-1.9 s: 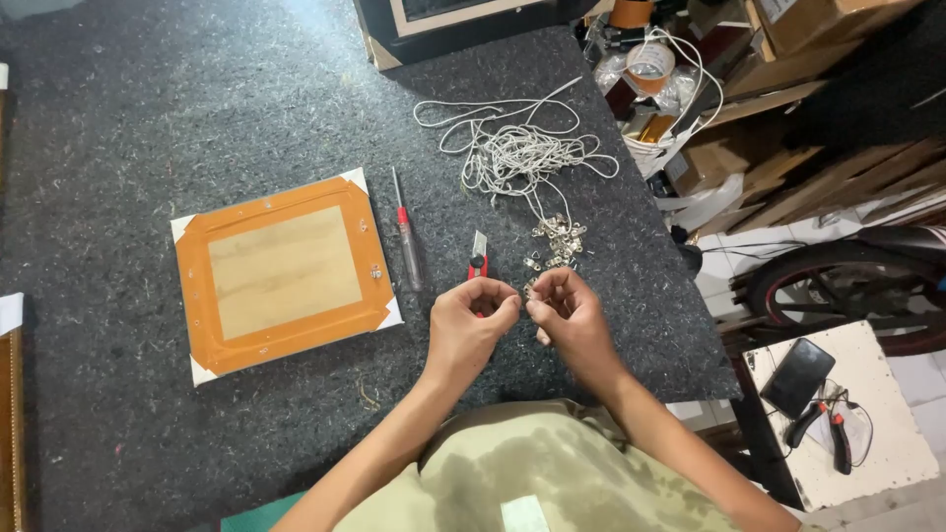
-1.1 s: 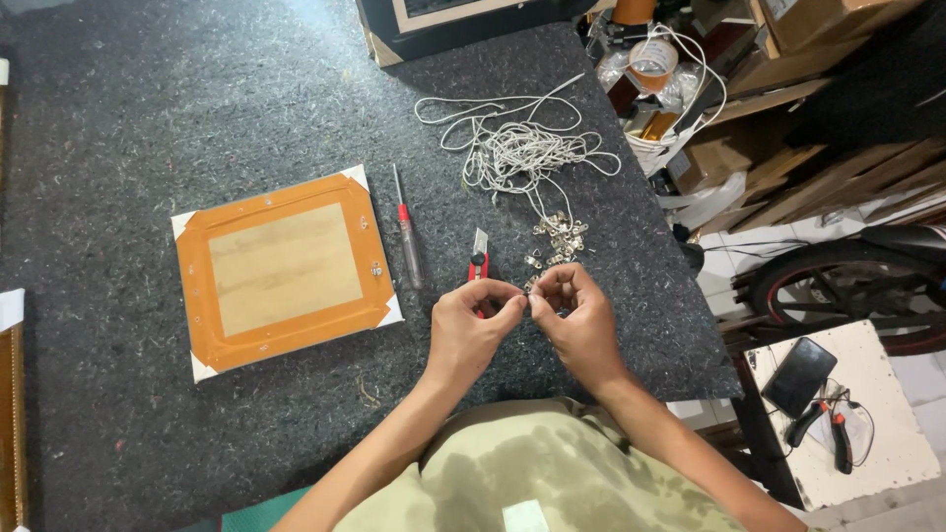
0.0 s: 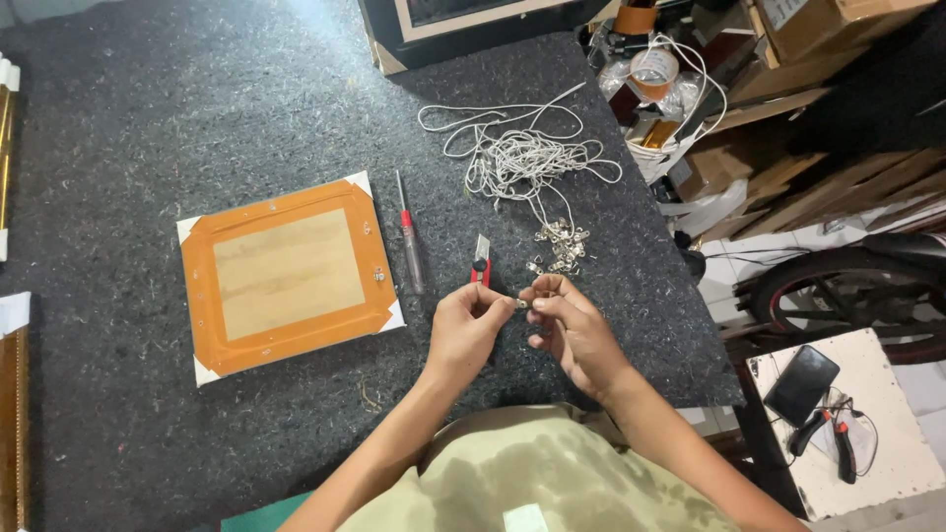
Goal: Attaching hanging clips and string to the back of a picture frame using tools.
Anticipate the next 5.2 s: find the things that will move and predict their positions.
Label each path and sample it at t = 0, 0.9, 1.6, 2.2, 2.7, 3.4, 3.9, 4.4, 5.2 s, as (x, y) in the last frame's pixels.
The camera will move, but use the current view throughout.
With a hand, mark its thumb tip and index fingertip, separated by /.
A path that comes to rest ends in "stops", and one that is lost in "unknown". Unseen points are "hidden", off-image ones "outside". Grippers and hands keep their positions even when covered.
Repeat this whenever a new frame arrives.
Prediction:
small metal hanging clip: (522, 303) (530, 312) (535, 301) (532, 305) (531, 302) (521, 308) (526, 298) (473, 325) (351, 383)
left hand: (508, 303)/(508, 306) (523, 313)/(518, 308) (538, 315)/(523, 300) (526, 305)/(527, 303) (525, 310)/(527, 299) (519, 319)/(521, 308) (522, 314)/(525, 301) (466, 330)/(465, 319) (333, 399)/(334, 388)
right hand: (533, 301)/(535, 285) (532, 314)/(531, 288) (540, 307)/(558, 291) (534, 309)/(546, 291) (534, 302)/(545, 289) (601, 279)/(600, 270) (586, 272)/(586, 268) (487, 330)/(483, 319) (364, 387)/(376, 370)

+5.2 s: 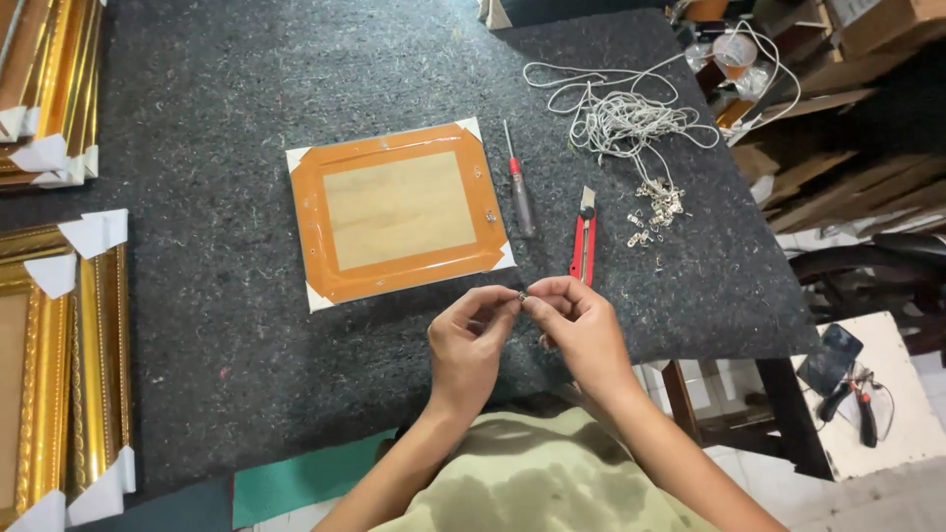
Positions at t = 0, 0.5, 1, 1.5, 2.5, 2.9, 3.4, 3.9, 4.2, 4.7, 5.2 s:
screwdriver with red and clear handle: (517, 182) (517, 182) (517, 182) (517, 182) (517, 182) (515, 184) (499, 236) (402, 302) (366, 321) (366, 317) (389, 288)
small metal hanging clip: (522, 296) (523, 279) (529, 257) (523, 254) (391, 300) (282, 272) (342, 269) (332, 240) stops
left hand: (516, 305)/(518, 295) (512, 282)/(524, 273) (523, 262)/(532, 251) (519, 261)/(525, 255) (373, 311)/(371, 308) (269, 276)/(269, 269) (334, 273)/(338, 261) (326, 244)/(334, 239) stops
right hand: (528, 302)/(532, 290) (531, 274)/(522, 290) (532, 267)/(543, 256) (528, 259)/(537, 240) (405, 304)/(397, 279) (509, 227)/(503, 211) (457, 266)/(504, 212) (375, 342)/(388, 272) (349, 365)/(341, 290) (345, 362)/(338, 290) (379, 326)/(368, 276)

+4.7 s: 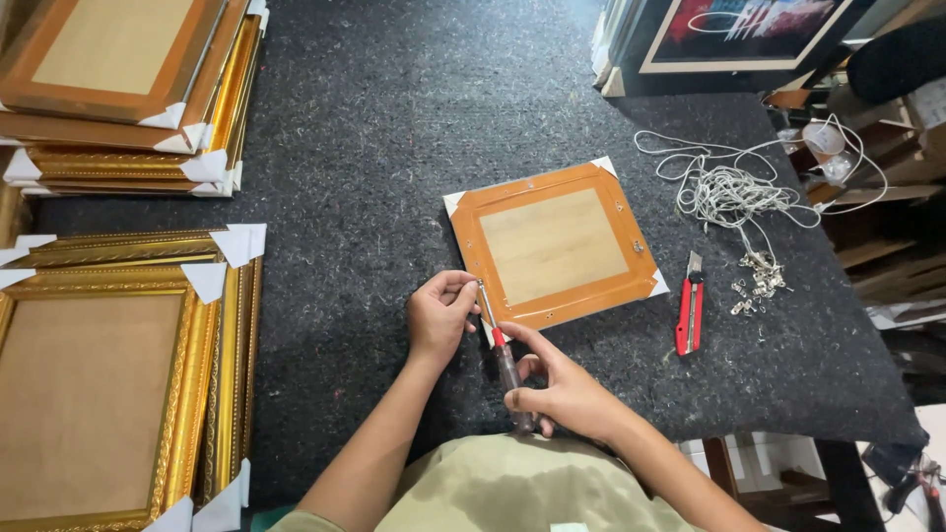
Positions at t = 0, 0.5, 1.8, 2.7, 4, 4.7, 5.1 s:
screwdriver with red and clear handle: (504, 356) (523, 330) (518, 314) (523, 316) (509, 267) stops
small metal hanging clip: (479, 282) (477, 280) (457, 272) (463, 274) (479, 285) stops
left hand: (475, 283)/(477, 283) (469, 285)/(472, 281) (454, 279)/(456, 272) (460, 280)/(463, 275) (476, 287)/(478, 277) (479, 299)/(476, 282) (480, 297)/(475, 286)
right hand: (511, 402)/(495, 328) (537, 369)/(520, 318) (550, 332)/(543, 328) (562, 322)/(542, 325) (517, 266)/(499, 256) (500, 272)/(505, 272) (507, 258)/(534, 238)

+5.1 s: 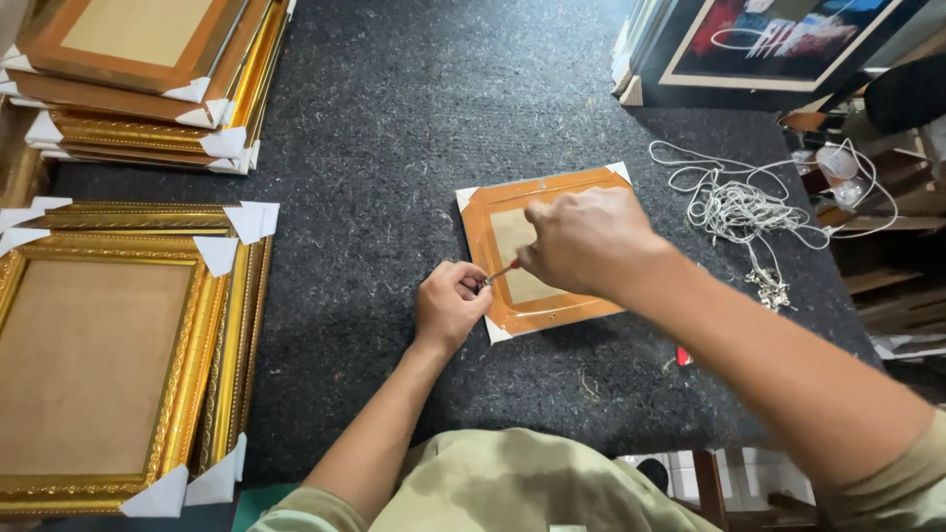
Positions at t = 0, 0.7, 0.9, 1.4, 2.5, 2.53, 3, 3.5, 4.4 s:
right hand: (520, 250)/(547, 233) (560, 263)/(547, 228) (544, 243)/(522, 255) (522, 255)/(555, 252) (519, 249)/(536, 258) (519, 249)/(542, 255) (519, 259)/(526, 269) (538, 257)/(525, 265) (523, 248)/(544, 255)

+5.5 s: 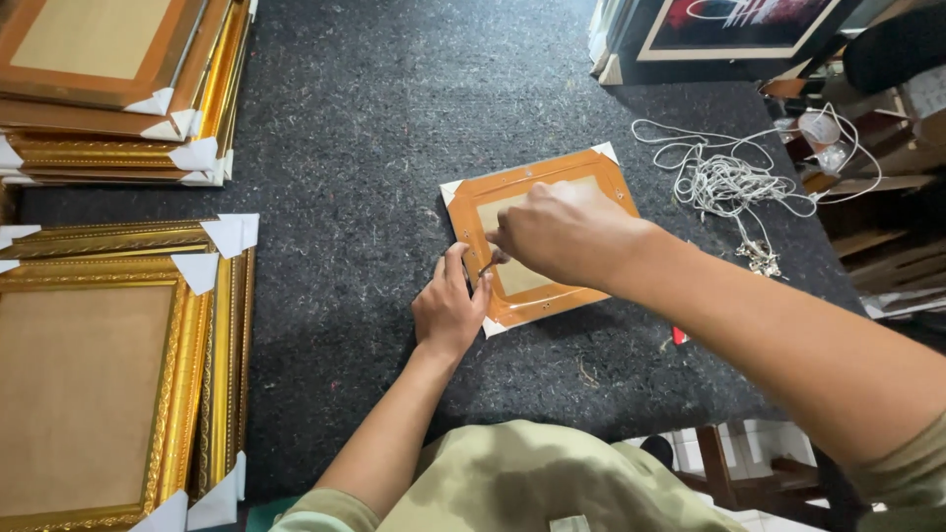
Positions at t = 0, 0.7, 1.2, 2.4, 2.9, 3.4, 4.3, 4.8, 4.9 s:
screwdriver with red and clear handle: (497, 259) (495, 249) (518, 240) (512, 260) (518, 268) (542, 248) (499, 252) (509, 246) (503, 257)
small metal hanging clip: (482, 275) (487, 266) (508, 257) (507, 275) (489, 276) stops
left hand: (486, 279)/(465, 248) (487, 275)/(464, 239) (496, 276)/(468, 231) (496, 279)/(467, 249) (487, 276)/(461, 271) (520, 302)/(477, 270) (495, 270)/(476, 231) stops
right hand: (504, 239)/(527, 244) (501, 224)/(510, 233) (528, 217)/(534, 223) (517, 248)/(532, 241) (533, 258)/(530, 245) (568, 251)/(550, 234) (517, 239)/(517, 249) (524, 230)/(522, 229) (528, 235)/(527, 256)

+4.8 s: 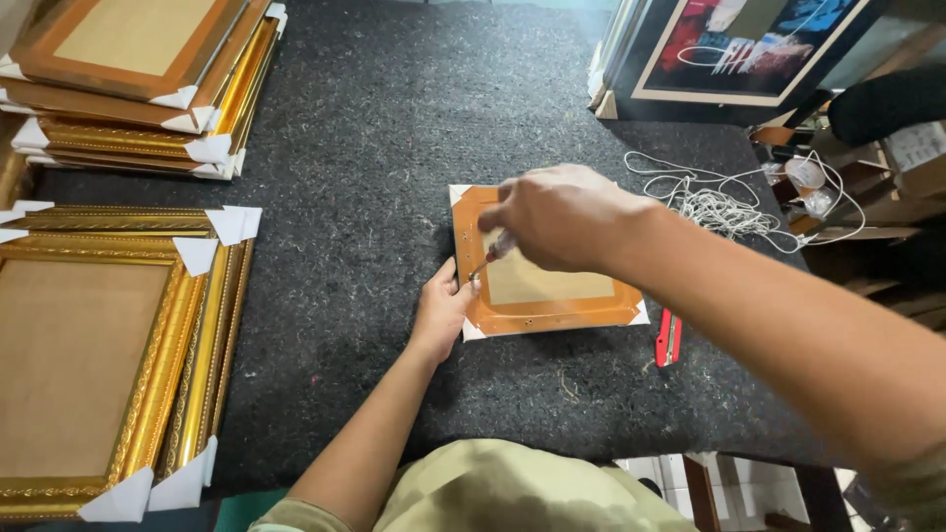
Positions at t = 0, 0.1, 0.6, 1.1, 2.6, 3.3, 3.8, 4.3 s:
screwdriver with red and clear handle: (497, 250) (490, 258) (505, 244) (498, 248) (480, 261) (560, 291) stops
left hand: (485, 279)/(468, 244) (484, 278)/(467, 244) (484, 278)/(469, 243) (482, 277)/(467, 244) (469, 288)/(468, 271) (475, 293)/(473, 284) stops
right hand: (511, 235)/(511, 236) (514, 238)/(513, 260) (533, 249)/(498, 218) (498, 230)/(524, 250) (516, 238)/(500, 253) (570, 315)/(570, 324) stops

